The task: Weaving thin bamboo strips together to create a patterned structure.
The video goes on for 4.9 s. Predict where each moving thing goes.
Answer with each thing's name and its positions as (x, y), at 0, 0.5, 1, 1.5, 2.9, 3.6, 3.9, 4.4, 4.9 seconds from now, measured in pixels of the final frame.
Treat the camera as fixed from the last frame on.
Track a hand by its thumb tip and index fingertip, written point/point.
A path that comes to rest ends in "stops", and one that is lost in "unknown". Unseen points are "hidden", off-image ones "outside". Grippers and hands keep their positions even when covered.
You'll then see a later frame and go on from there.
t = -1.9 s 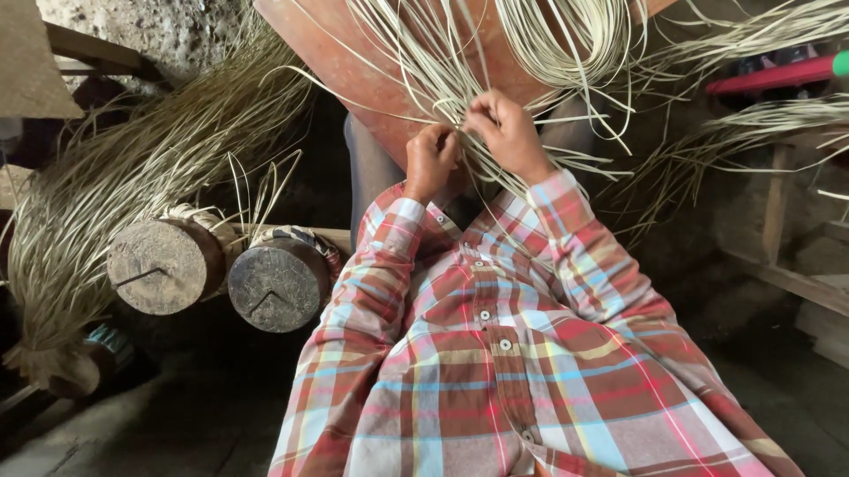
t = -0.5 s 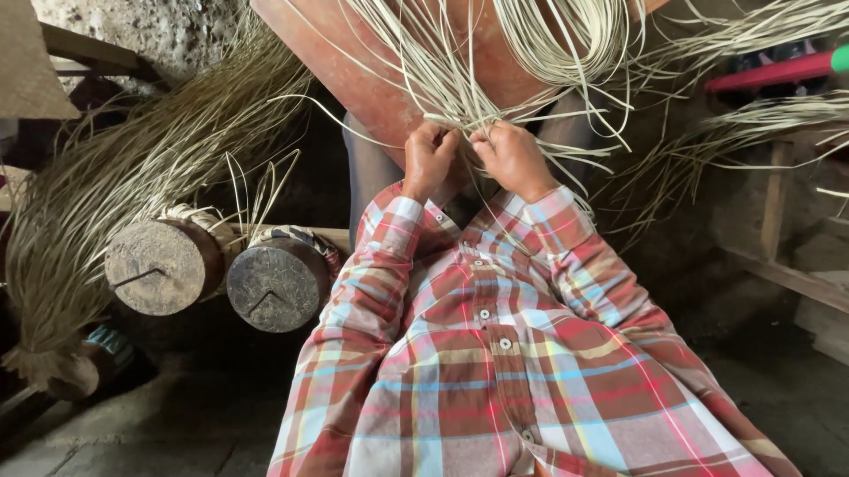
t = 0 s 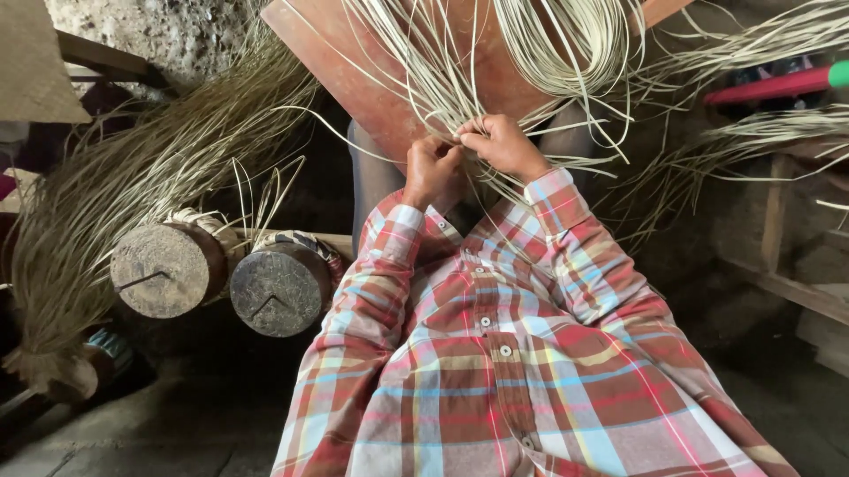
right hand: (461, 141)/(456, 138) (439, 126)/(442, 117) (461, 144)/(475, 154) (478, 152)/(483, 151) (463, 130)/(464, 125) (452, 136)/(457, 124) (468, 155)/(476, 154) (479, 151)/(488, 150) (469, 153)/(473, 152)

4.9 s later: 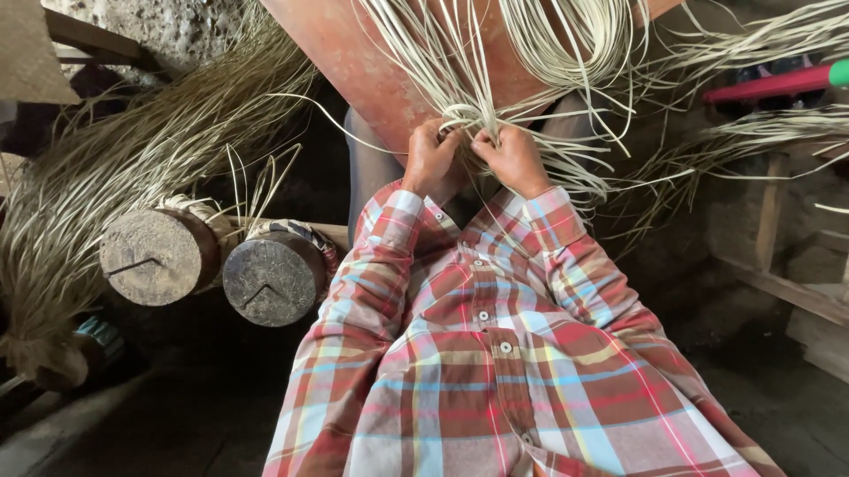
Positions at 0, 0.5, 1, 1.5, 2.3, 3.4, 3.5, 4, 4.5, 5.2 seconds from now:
left hand: (462, 131)/(462, 129) (462, 135)/(465, 132) (458, 138)/(455, 142) (461, 134)/(452, 144) (462, 129)/(459, 134) (466, 126)/(461, 131) (466, 128)/(463, 132) (464, 129)/(464, 130) (470, 135)/(468, 134) (460, 131)/(462, 125)
right hand: (471, 144)/(475, 142) (464, 123)/(464, 119) (465, 110)/(470, 108) (450, 123)/(454, 118) (467, 152)/(473, 152) (474, 140)/(490, 145) (474, 142)/(490, 148) (481, 146)/(491, 159) (464, 128)/(466, 134) (455, 113)/(459, 109)

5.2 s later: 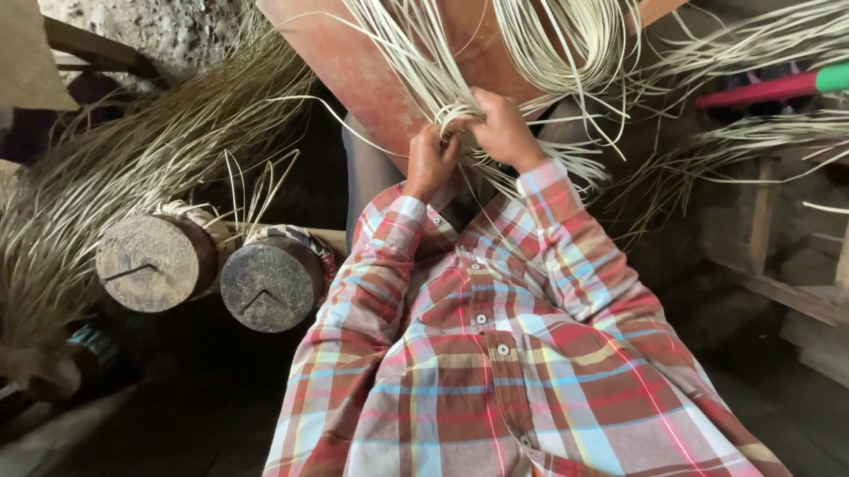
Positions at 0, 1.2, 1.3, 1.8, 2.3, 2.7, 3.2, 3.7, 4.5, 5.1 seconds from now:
partly woven bunch of pale bamboo strips: (456, 107) (471, 121) (472, 122) (471, 124) (471, 126) (472, 124) (466, 118) (460, 112) (476, 127) (474, 122)
right hand: (451, 119)/(455, 114) (483, 148)/(494, 143) (480, 148)/(495, 144) (475, 152)/(496, 151) (476, 149)/(489, 148) (477, 147)/(484, 139) (466, 142)/(473, 130) (458, 119)/(465, 117) (484, 142)/(497, 149) (480, 136)/(498, 154)

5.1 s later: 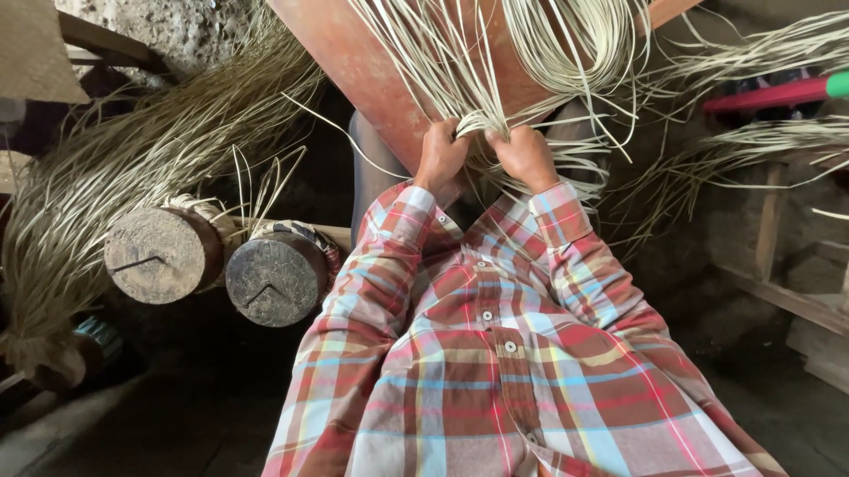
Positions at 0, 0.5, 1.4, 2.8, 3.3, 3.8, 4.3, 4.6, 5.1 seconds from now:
left hand: (474, 131)/(469, 134) (478, 130)/(473, 134) (474, 134)/(472, 134) (472, 143)/(480, 120) (468, 140)/(473, 134) stops
right hand: (487, 134)/(505, 153) (489, 140)/(492, 146) (484, 139)/(498, 146) (477, 106)/(486, 109) (490, 128)/(483, 118) (486, 135)/(495, 138) (489, 141)/(499, 138) (482, 150)/(488, 144) (485, 154)/(483, 145)

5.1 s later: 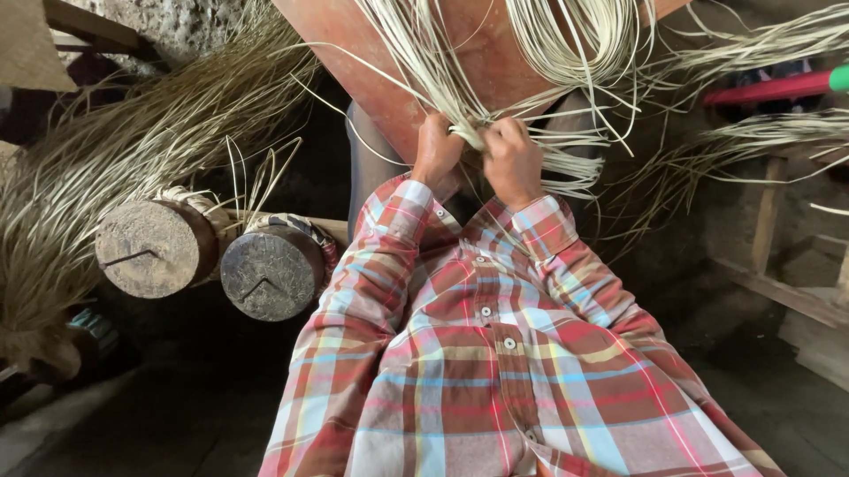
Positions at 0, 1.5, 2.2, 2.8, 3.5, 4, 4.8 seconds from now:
right hand: (484, 147)/(483, 137) (465, 129)/(469, 127) (476, 121)/(480, 119) (475, 116)/(479, 110) (494, 129)/(503, 121) (486, 129)/(493, 131) (477, 131)/(493, 140)

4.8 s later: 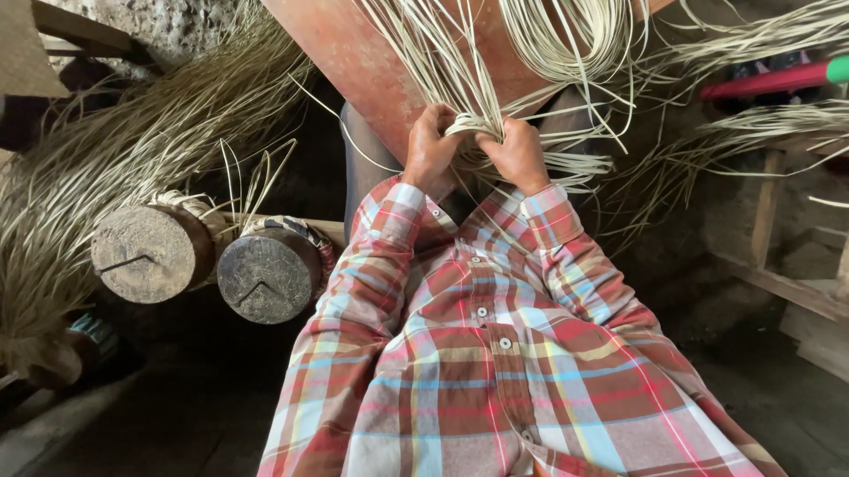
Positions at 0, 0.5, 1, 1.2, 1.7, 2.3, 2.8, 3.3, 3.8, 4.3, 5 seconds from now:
left hand: (467, 127)/(454, 115) (467, 131)/(465, 131) (466, 130)/(467, 130) (474, 129)/(475, 132) (462, 138)/(462, 143) (469, 131)/(468, 140) (472, 135)/(475, 126) (472, 134)/(478, 128) (484, 132)/(485, 133) (469, 128)/(473, 128) (480, 132)/(482, 129)
right hand: (472, 131)/(489, 140) (473, 135)/(487, 145) (480, 135)/(494, 145) (473, 124)/(473, 130) (485, 105)/(478, 107) (491, 116)/(473, 104) (477, 141)/(482, 131) (485, 139)/(500, 145) (482, 133)/(486, 149) (480, 143)/(493, 154) (467, 134)/(476, 127)

